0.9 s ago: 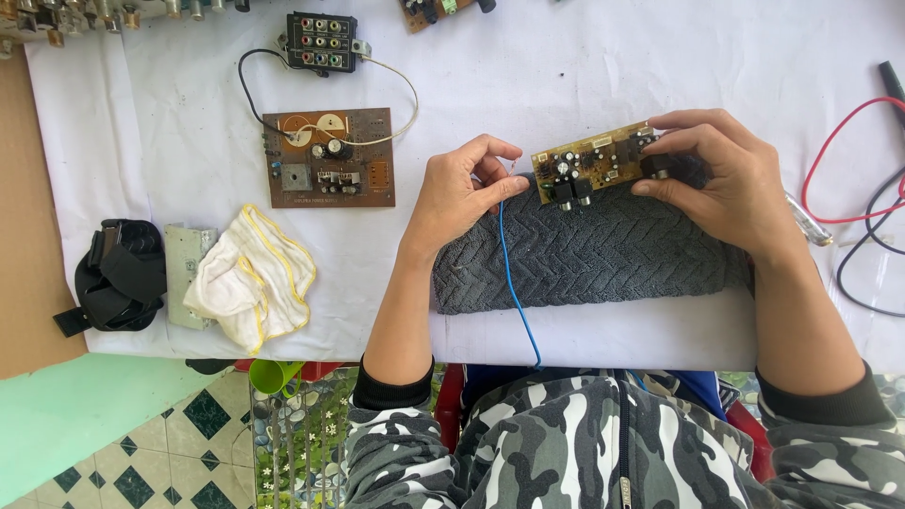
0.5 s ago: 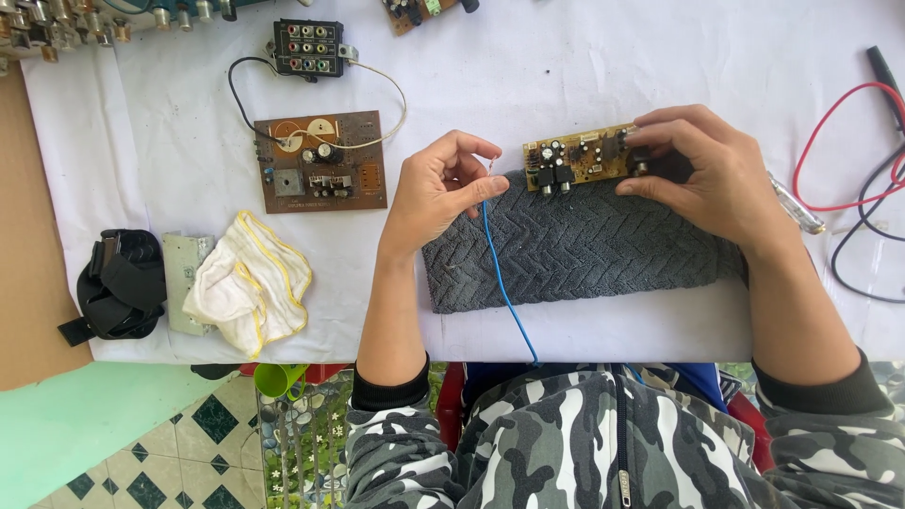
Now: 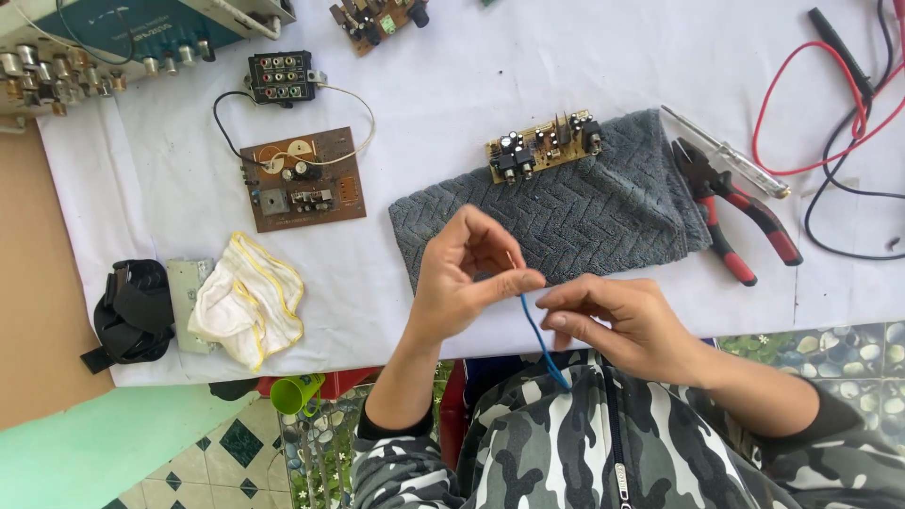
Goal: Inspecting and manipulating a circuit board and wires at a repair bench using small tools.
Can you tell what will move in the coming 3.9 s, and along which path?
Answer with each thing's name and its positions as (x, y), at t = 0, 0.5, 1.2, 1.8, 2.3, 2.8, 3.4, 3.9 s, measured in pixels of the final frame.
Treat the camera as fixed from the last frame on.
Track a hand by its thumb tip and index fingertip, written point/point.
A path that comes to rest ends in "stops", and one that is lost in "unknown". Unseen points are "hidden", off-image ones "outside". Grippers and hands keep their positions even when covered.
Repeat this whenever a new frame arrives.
long yellow circuit board with black RCA jacks: (544, 146) (544, 146) (537, 148) (539, 155) (540, 158) stops
blue wire with stripped ends: (542, 344) (591, 354) (643, 310) (631, 304) (629, 305) (632, 304) (636, 307) (629, 309)
left hand: (539, 280)/(513, 253) (566, 285)/(545, 271) (534, 177)/(529, 149) (529, 174)/(529, 160) (530, 178)/(530, 164) (532, 183)/(530, 163) (534, 193)/(531, 166) (533, 192)/(527, 167)
right hand: (557, 322)/(539, 303) (559, 308)/(552, 312) (582, 213)/(576, 194) (564, 202)/(553, 188) stops

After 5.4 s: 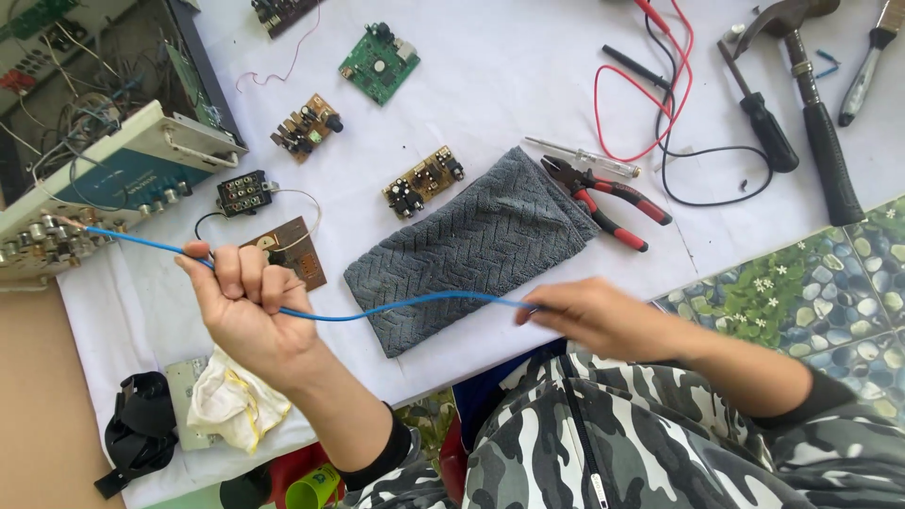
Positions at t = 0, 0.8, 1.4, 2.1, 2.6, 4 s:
long yellow circuit board with black RCA jacks: (423, 181) (423, 181) (423, 181) (429, 181) (365, 168) (322, 170)
blue wire with stripped ends: (361, 314) (357, 285) (395, 305) (479, 64) outside (501, 11)
left hand: (183, 265)/(195, 252) (252, 240)/(267, 227) (303, 253)/(317, 243) (429, 211)/(401, 174) (366, 197)/(339, 167) (404, 90)/(344, 53)
right hand: (533, 321)/(519, 324) (487, 276)/(481, 286) (520, 239)/(513, 240) (641, 6)/(628, 18) (690, 47)/(682, 57) (524, 99)/(522, 94)

